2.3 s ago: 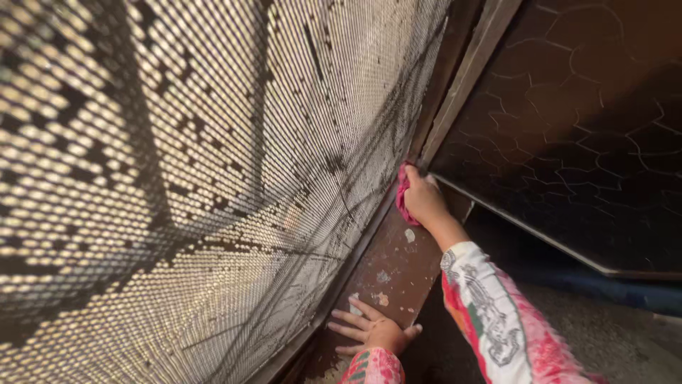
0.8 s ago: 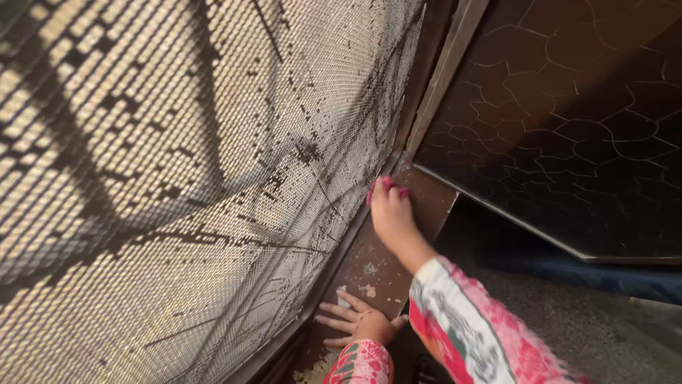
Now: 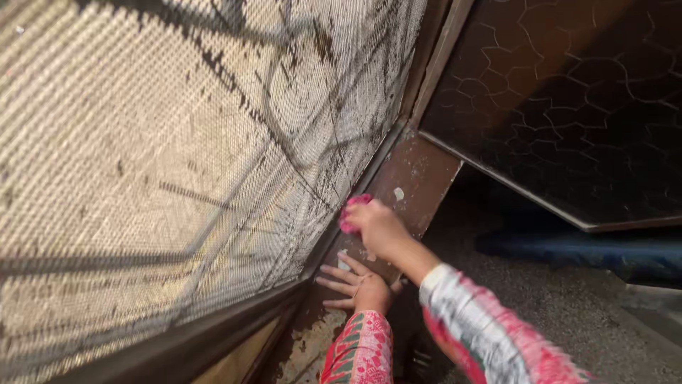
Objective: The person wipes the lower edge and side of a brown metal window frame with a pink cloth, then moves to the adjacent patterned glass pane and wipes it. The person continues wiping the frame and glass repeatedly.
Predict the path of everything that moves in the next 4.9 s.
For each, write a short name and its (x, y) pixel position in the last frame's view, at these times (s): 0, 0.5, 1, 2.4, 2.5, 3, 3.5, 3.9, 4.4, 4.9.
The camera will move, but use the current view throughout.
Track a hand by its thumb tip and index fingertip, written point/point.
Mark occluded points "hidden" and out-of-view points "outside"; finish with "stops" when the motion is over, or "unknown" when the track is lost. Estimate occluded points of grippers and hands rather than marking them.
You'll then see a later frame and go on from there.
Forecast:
pink cloth: (354, 212) (348, 243) (332, 275) (335, 300) (333, 296) (338, 304) (349, 272) (347, 245) (337, 296) (333, 264)
left hand: (404, 283)/(338, 254) (387, 306)/(336, 281) (366, 343)/(329, 314) (357, 337)/(328, 315) (366, 341)/(323, 320) (361, 337)/(326, 317) (367, 336)/(322, 321) (368, 339)/(319, 326) (362, 325)/(344, 297) (343, 289)/(338, 264)
right hand: (361, 220)/(350, 213) (362, 253)/(346, 243) (326, 298)/(315, 282) (331, 327)/(319, 316) (341, 317)/(327, 306) (330, 326)/(321, 318) (360, 292)/(349, 288) (350, 264)/(342, 257) (356, 300)/(352, 289) (413, 249)/(423, 247)

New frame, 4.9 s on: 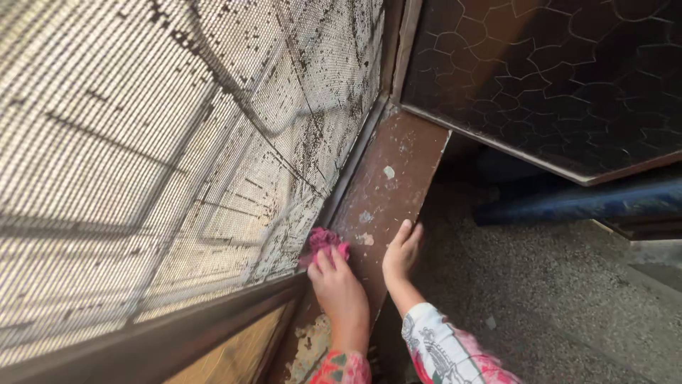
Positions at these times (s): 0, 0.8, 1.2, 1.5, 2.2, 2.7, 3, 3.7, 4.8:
pink cloth: (325, 246) (367, 142) (385, 115) (385, 106) (424, 142) (423, 165) (408, 166) (434, 168) (367, 218)
left hand: (339, 270)/(330, 245) (380, 162)/(374, 149) (394, 137)/(391, 125) (400, 129)/(399, 124) (414, 167)/(421, 145) (410, 183)/(417, 169) (403, 191)/(409, 175) (424, 180)/(428, 167) (366, 244)/(373, 224)
right hand: (407, 221)/(419, 218) (398, 221)/(418, 203) (390, 226)/(404, 198) (391, 227)/(402, 196) (389, 220)/(411, 197) (397, 224)/(424, 206) (397, 229)/(416, 206) (389, 229)/(413, 212) (396, 270)/(411, 239)

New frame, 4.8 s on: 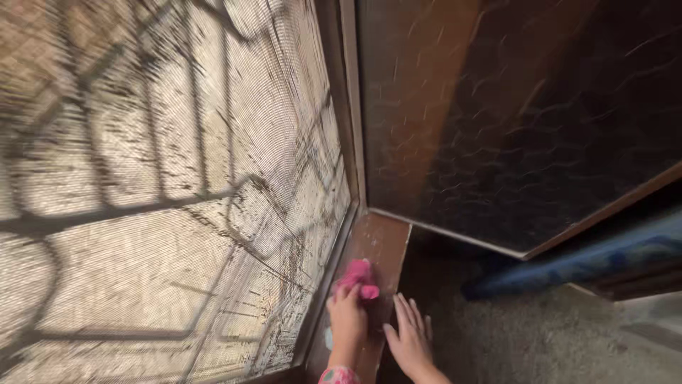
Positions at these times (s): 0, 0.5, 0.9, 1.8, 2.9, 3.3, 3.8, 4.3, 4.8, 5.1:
pink cloth: (357, 281) (395, 329) (378, 294) hidden outside outside outside outside outside outside
left hand: (358, 304)/(363, 286) (383, 313)/(388, 301) (364, 278)/(367, 267) unknown
right hand: (387, 327)/(397, 296) (400, 309)/(396, 287) (373, 318)/(383, 275) unknown

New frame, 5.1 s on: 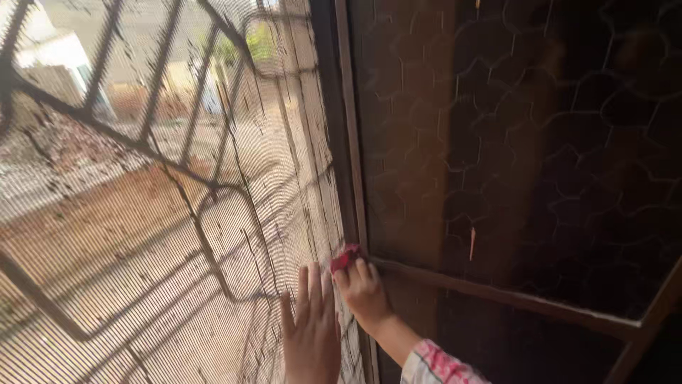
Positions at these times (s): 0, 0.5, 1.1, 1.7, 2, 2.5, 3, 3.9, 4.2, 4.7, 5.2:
pink cloth: (345, 258) (349, 266) (354, 278) (355, 311) (366, 352) outside (359, 350) (359, 345) (363, 358) (368, 364) (370, 382)
left hand: (328, 314)/(325, 270) (333, 321)/(338, 276) (340, 336)/(340, 292) (359, 363)/(348, 327) (357, 377)/(341, 350) outside/(367, 369) (367, 367)/(346, 342) (369, 369)/(365, 349) (375, 380)/(367, 356) outside/(373, 369) outside/(372, 378)
right hand: (341, 278)/(342, 273) (348, 284)/(349, 278) (350, 295)/(350, 281) (355, 329)/(355, 319) (366, 358)/(374, 342) (403, 378)/(395, 369) outside outside outside outside outside

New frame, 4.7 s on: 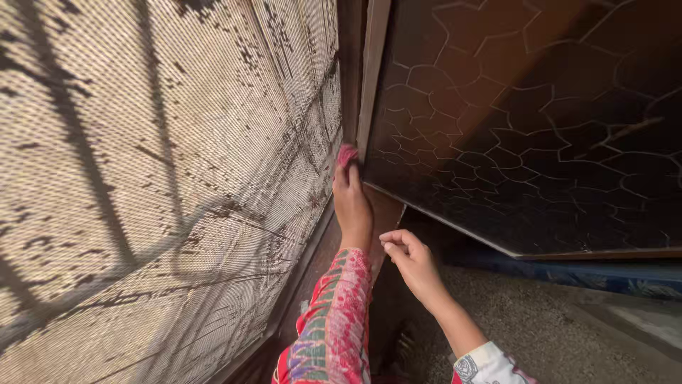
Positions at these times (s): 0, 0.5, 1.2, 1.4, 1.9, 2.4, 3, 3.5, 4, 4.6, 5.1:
pink cloth: (347, 157) (347, 174) (344, 177) (343, 167) (344, 182) (354, 196) (396, 234) (418, 304) (549, 368) outside outside
left hand: (355, 184)/(353, 163) (358, 192)/(350, 169) (359, 185)/(353, 171) (356, 180)/(354, 171) (359, 191)/(355, 180) (375, 210)/(372, 204) (391, 252)/(394, 237) (417, 307)/(415, 283) (535, 356)/(544, 341) outside outside
right hand: (387, 245)/(381, 239) (389, 245)/(384, 240) (381, 254)/(386, 220) (383, 255)/(384, 218) (386, 260)/(384, 223) (396, 241)/(396, 225) (422, 252)/(420, 245) (431, 278)/(428, 264) outside/(587, 341) outside outside

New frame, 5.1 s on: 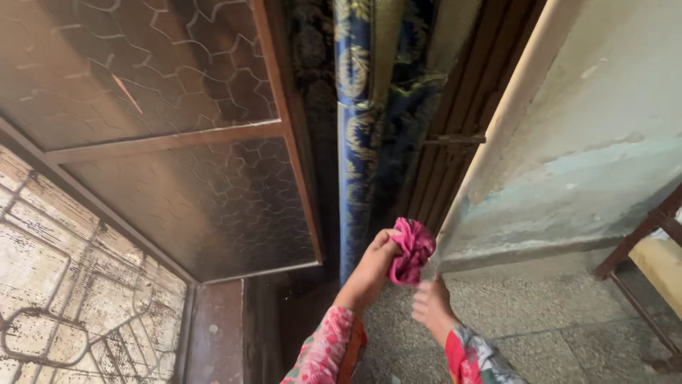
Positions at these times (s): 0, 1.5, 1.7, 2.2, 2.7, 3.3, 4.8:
pink cloth: (410, 251) (389, 276) (396, 276) (393, 269) (382, 265) (390, 254) (120, 312)
left hand: (399, 245)/(404, 239) (380, 262)/(386, 259) (377, 262)/(384, 259) (373, 259)/(380, 253) (372, 252)/(380, 245) (365, 247)/(374, 237) (72, 332)/(137, 287)
right hand: (424, 254)/(415, 248) (418, 267)/(418, 239) (423, 268)/(416, 254) (411, 268)/(404, 259) (411, 266)/(399, 266) (412, 251)/(405, 243) (123, 324)/(113, 280)

